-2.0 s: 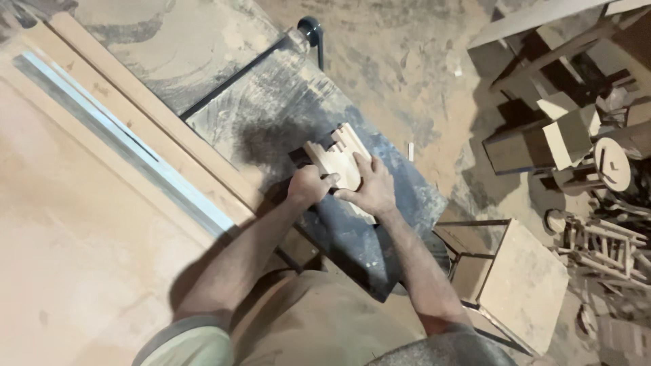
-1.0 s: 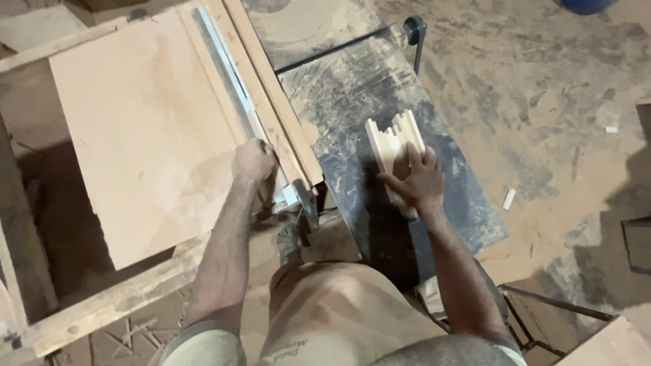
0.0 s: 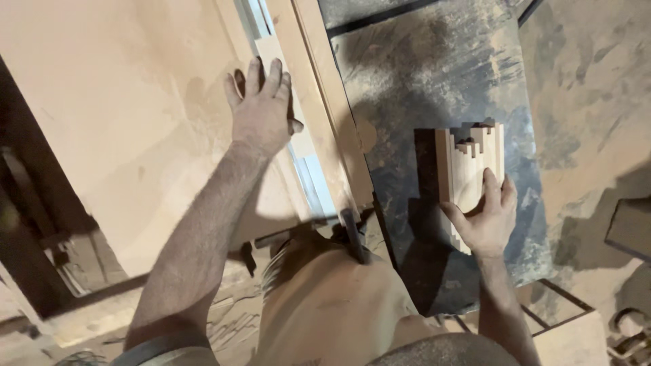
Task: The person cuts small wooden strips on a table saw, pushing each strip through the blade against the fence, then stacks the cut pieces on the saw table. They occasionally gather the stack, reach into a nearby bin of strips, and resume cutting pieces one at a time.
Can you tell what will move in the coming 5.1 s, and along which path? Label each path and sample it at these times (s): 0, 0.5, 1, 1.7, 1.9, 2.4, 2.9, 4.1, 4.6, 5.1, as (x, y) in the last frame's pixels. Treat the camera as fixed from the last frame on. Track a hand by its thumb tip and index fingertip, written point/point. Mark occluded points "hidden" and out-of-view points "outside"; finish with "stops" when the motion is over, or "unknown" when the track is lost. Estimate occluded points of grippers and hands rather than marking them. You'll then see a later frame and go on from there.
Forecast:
bunch of pale wooden strips: (472, 178) (466, 176) (466, 168) (461, 171) (461, 164) (459, 158) (463, 165) (457, 171) (461, 147) (452, 157)
pale wooden strip: (285, 98) outside hidden hidden hidden hidden hidden hidden hidden hidden
pale wooden strip: hidden hidden (435, 160) (423, 164) (397, 142) (304, 147) (307, 148) outside stops
pale wooden strip: hidden hidden hidden hidden hidden hidden hidden hidden (442, 149) (284, 156)
left hand: (298, 131)/(281, 73) (254, 1)/outside (442, 164)/(424, 152) (427, 154)/(414, 153) (380, 132)/(376, 137) (301, 134)/(298, 132) (307, 141)/(300, 119) (352, 24)/(345, 11) (450, 136)/(434, 123) (285, 154)/(301, 128)
right hand: (445, 206)/(490, 172) (438, 199)/(488, 167) (433, 193)/(483, 161) (416, 214)/(466, 191) (423, 209)/(465, 186) (431, 184)/(468, 172) (435, 193)/(481, 165) (433, 196)/(481, 172) (428, 176)/(470, 151) (425, 176)/(466, 151)

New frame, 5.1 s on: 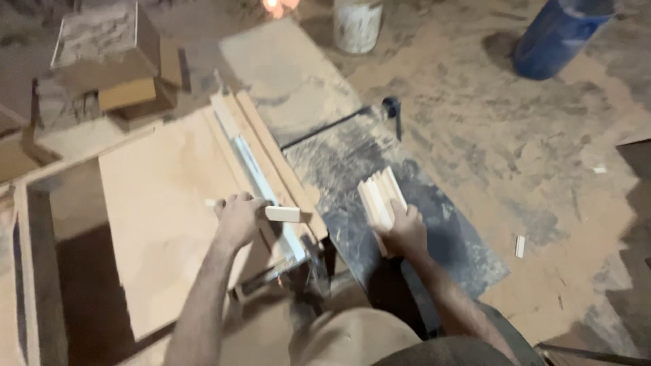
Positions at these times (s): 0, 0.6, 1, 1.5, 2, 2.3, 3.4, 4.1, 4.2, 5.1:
bunch of pale wooden strips: (386, 206) (386, 211) (393, 218) (397, 223) (389, 214) (391, 210) (388, 213) (397, 220) (393, 216) (393, 205)
pale wooden strip: (254, 210) (278, 221) (270, 207) (242, 156) (222, 115) (225, 126) (225, 126) hidden hidden hidden
pale wooden strip: hidden hidden hidden hidden hidden (360, 203) (274, 211) (236, 143) (228, 133) (222, 119)
left hand: (261, 223)/(270, 205) (282, 228)/(274, 214) (276, 216)/(268, 201) (250, 165)/(241, 153) (269, 136)/(258, 130) (388, 214)/(371, 209) (278, 225)/(271, 209) (249, 163)/(240, 152) (241, 152)/(235, 141) (391, 217)/(378, 208)
right hand: (373, 226)/(393, 200) (376, 234)/(393, 206) (384, 243)/(402, 212) (386, 250)/(408, 220) (377, 237)/(404, 211) (377, 232)/(402, 205) (379, 233)/(396, 203) (388, 242)/(409, 214) (383, 236)/(406, 210) (381, 233)/(403, 206)

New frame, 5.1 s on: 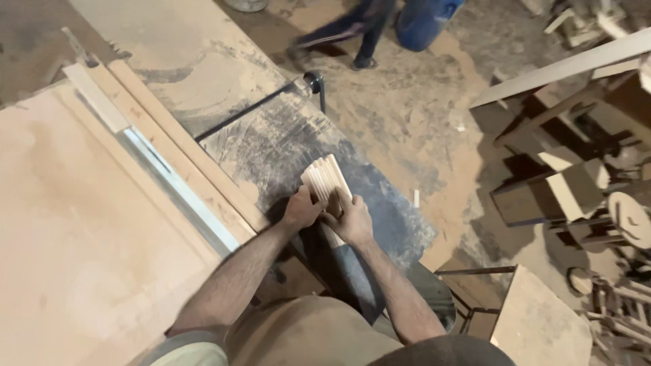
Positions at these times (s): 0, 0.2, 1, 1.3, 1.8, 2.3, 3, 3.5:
bunch of pale wooden strips: (330, 188) (329, 197) (327, 200) (332, 203) (344, 212) (336, 207) (325, 194) (316, 193)
pale wooden strip: (314, 198) (314, 208) (198, 223) (197, 218) (160, 175) (104, 108) (104, 102) (104, 102)
pale wooden strip: hidden hidden hidden hidden hidden hidden (311, 197) (297, 204)
left hand: (327, 199)/(312, 191) (314, 201)/(309, 198) (202, 228)/(197, 212) (205, 224)/(189, 210) (168, 189)/(154, 170) (112, 106)/(95, 99) (317, 199)/(315, 200) (300, 196)/(291, 198)
right hand: (321, 217)/(338, 188) (323, 221)/(337, 196) (322, 220)/(336, 192) (330, 225)/(343, 195) (342, 236)/(357, 205) (335, 229)/(353, 202) (319, 221)/(334, 193) (312, 218)/(323, 188)

